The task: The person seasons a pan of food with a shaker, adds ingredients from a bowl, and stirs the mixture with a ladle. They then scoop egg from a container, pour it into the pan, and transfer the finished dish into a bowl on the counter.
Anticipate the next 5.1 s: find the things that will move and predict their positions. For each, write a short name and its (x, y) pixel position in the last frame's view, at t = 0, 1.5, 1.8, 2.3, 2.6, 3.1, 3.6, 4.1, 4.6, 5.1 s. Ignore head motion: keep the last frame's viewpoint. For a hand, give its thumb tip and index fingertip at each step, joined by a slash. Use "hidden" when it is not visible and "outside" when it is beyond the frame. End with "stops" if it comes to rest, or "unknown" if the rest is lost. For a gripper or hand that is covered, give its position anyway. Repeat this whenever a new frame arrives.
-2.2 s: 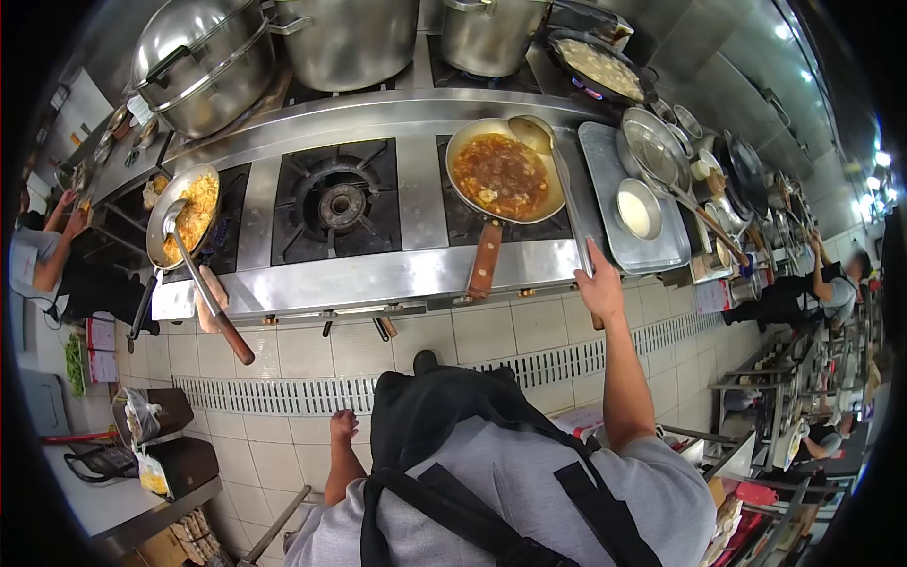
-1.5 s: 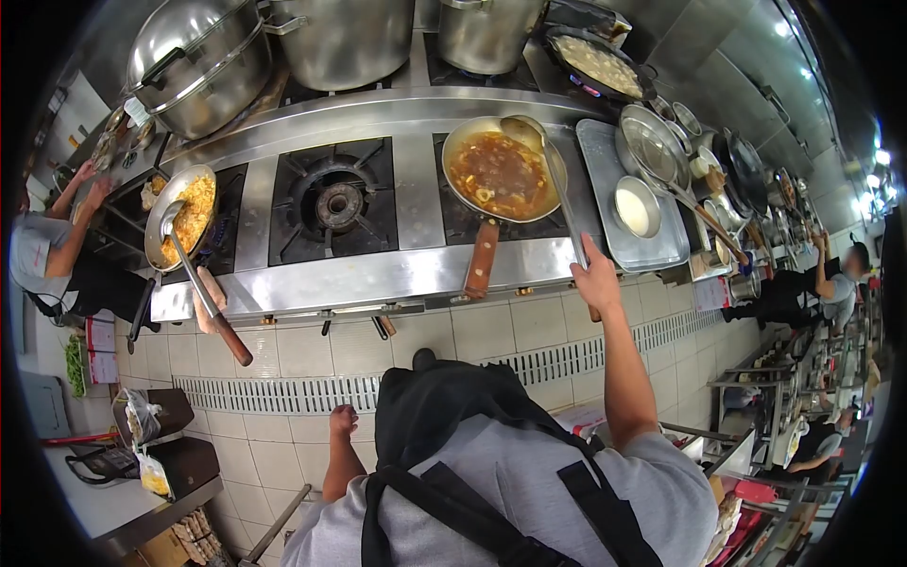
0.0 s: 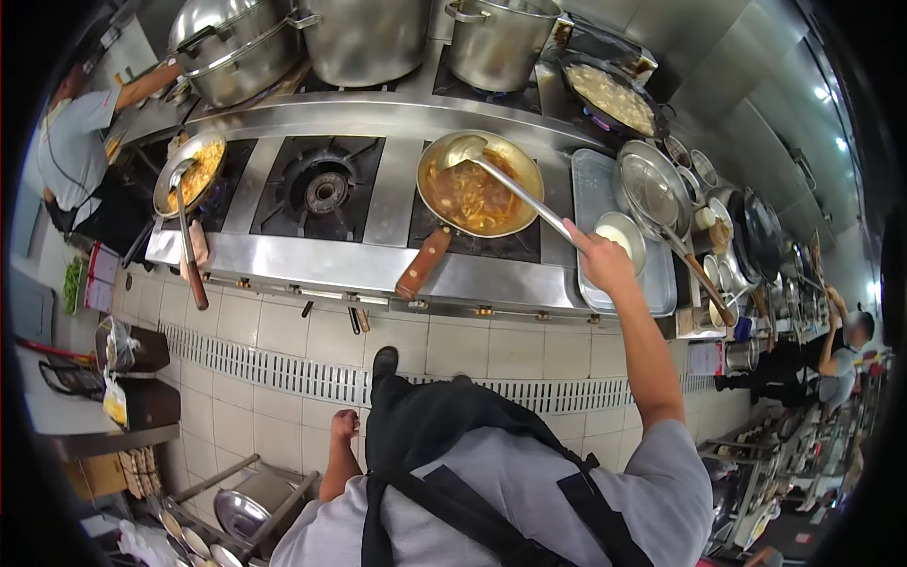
long steel ladle: (520, 191) (524, 209) (511, 215) (551, 232) (572, 208) (546, 212) (530, 248) (535, 201) (487, 222) (531, 222)
left hand: (354, 413)/(355, 413) (388, 307)/(391, 311) (413, 298)/(423, 303) (416, 302)/(408, 302) (409, 299)/(419, 299) (412, 303)/(419, 307) (395, 285)/(417, 297) (434, 255)/(440, 265) (436, 256)/(441, 265) (442, 254)/(444, 263)
right hand: (589, 257)/(570, 222) (529, 288)/(544, 254) (546, 296)/(547, 256) (632, 286)/(606, 263) (637, 285)/(622, 252) (582, 277)/(579, 241) (571, 332)/(569, 290) (543, 288)/(558, 250) (499, 312)/(511, 271) (543, 325)/(556, 281)

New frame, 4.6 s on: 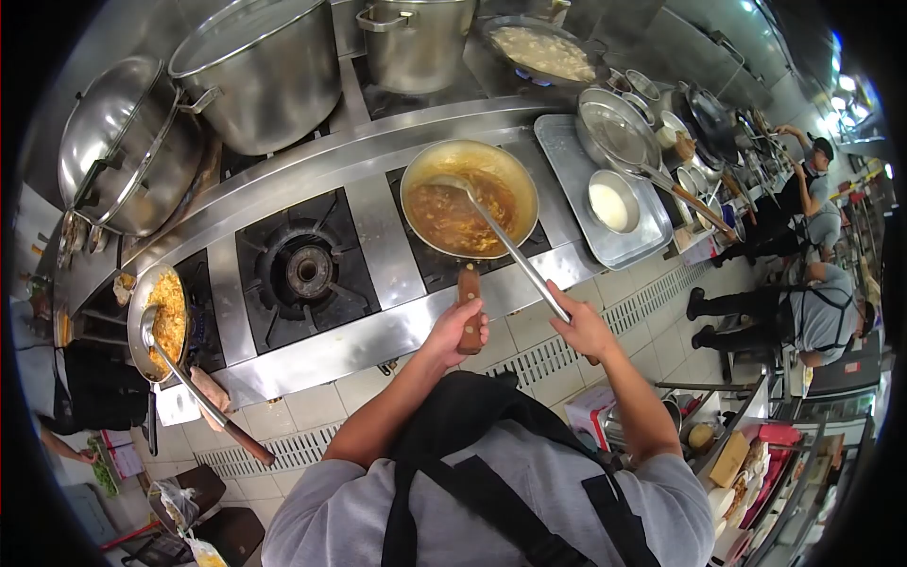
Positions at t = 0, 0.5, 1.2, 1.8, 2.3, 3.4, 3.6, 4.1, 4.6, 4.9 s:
frying pan with wooden handle: (469, 200) (469, 200) (533, 273) (603, 463) (631, 493) (682, 502) (705, 503) (728, 497) stops
long steel ladle: (507, 244) (555, 231) (575, 349) (597, 549) (646, 565) (665, 560) (688, 561) (711, 559) stops
left hand: (477, 301)/(482, 304) (482, 296)/(484, 301) (492, 392)/(490, 389) (529, 523)/(527, 519) (561, 532)/(556, 529) (641, 513)/(635, 512) (672, 518)/(666, 517) (710, 510)/(702, 510) (716, 501)/(711, 498) (715, 501)/(711, 498)
right hand: (557, 324)/(551, 282) (602, 320)/(600, 280) (576, 433)/(592, 396) outside outside outside outside outside outside outside

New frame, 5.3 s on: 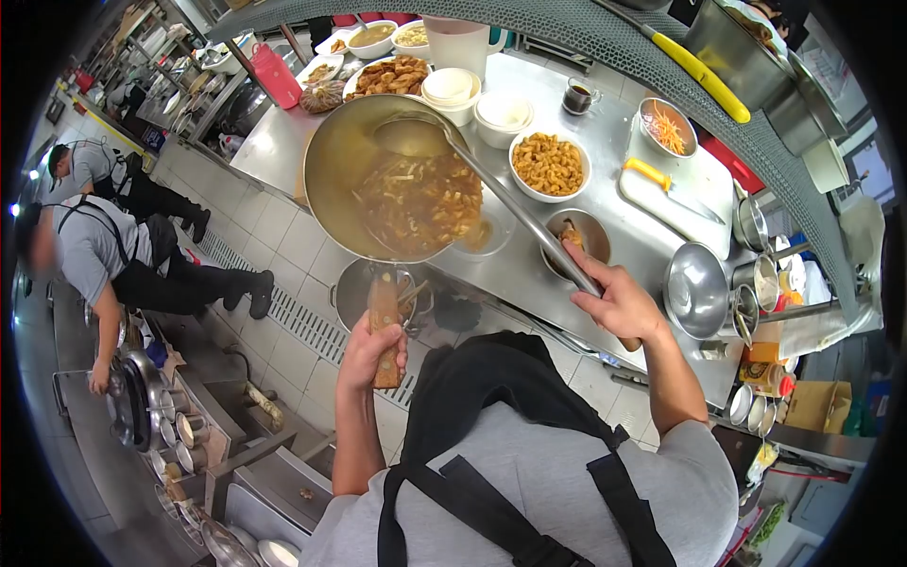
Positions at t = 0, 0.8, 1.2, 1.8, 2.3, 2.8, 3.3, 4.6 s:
frying pan with wooden handle: (391, 179) (385, 173) (385, 171) (389, 165) (389, 152) (396, 142) (398, 136) (425, 126)
long steel ladle: (505, 196) (507, 196) (513, 191) (522, 192) (526, 191) (531, 182) (532, 188) (530, 229)
left hand: (397, 327)/(398, 320) (390, 324)/(389, 312) (386, 318)/(387, 307) (383, 314)/(383, 301) (381, 303)/(381, 290) (381, 296)/(382, 279) (379, 292)/(381, 271) (391, 282)/(390, 253)
right hand: (579, 302)/(568, 244) (581, 304)/(573, 248) (583, 302)/(577, 243) (585, 307)/(582, 248) (585, 309)/(583, 250) (585, 309)/(590, 250) (583, 315)/(588, 256) (570, 364)/(578, 315)

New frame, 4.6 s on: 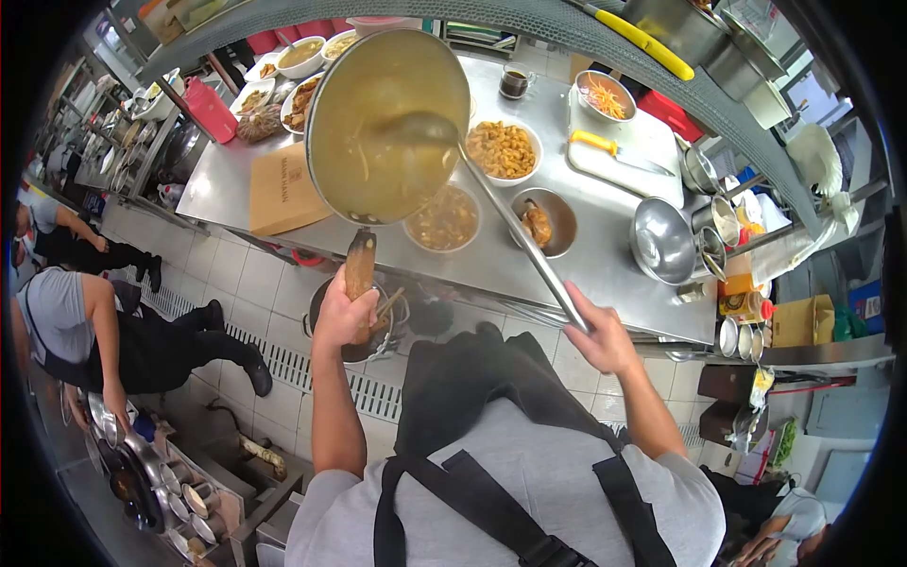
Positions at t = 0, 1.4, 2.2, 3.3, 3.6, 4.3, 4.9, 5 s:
frying pan with wooden handle: (387, 128) (353, 148) outside outside outside hidden hidden hidden
long steel ladle: (505, 213) (501, 223) (505, 519) outside hidden hidden hidden hidden
left hand: (376, 293)/(367, 265) (389, 307)/(386, 289) (571, 524)/(554, 516) outside (531, 527)/(538, 521) (393, 231)/(391, 231) (361, 343)/(363, 344) (363, 383)/(365, 384)
right hand: (571, 332)/(568, 284) (578, 338)/(571, 290) (572, 456)/(535, 467) (527, 509)/(523, 504) (521, 371)/(513, 369) (487, 215)/(483, 222) (527, 99)/(536, 90) (527, 101)/(536, 92)

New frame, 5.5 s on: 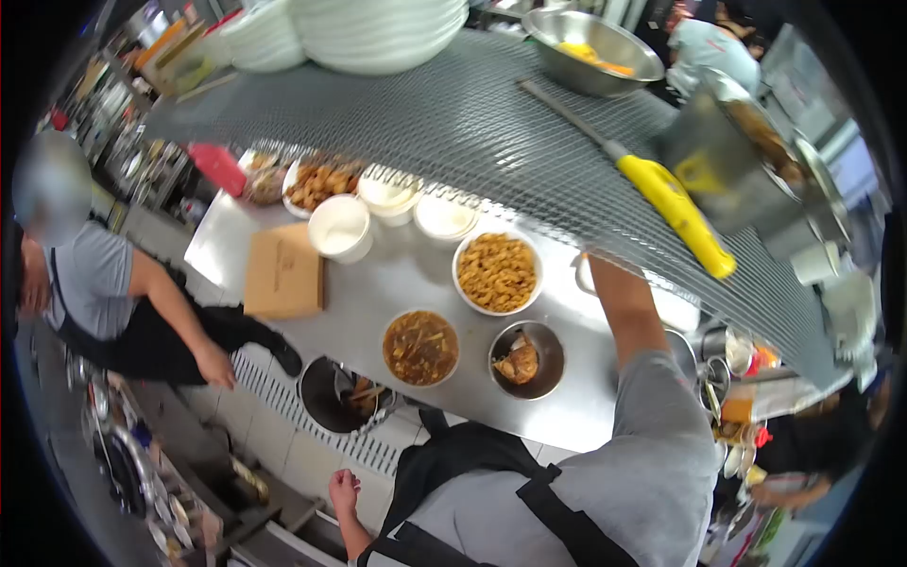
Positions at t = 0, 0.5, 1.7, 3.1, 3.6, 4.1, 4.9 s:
small metal pitcher of dark sauce: hidden (590, 396) (623, 432) stops
brown cardboard takeout box: (283, 269) (283, 269) (283, 269) (283, 269) (283, 269) (294, 299) (389, 378)
left hand: (347, 470)/(350, 471) (328, 396)/(330, 396) (381, 342)/(381, 337) (477, 192)/(469, 188) (463, 188)/(459, 176) (312, 318)/(293, 294) (455, 413)/(452, 392)
right hand: (557, 208)/(571, 191) (582, 408)/(598, 367) (497, 399)/(496, 392) (570, 205)/(576, 202) (576, 204)/(585, 199) (580, 394)/(574, 377) (618, 492)/(613, 481)

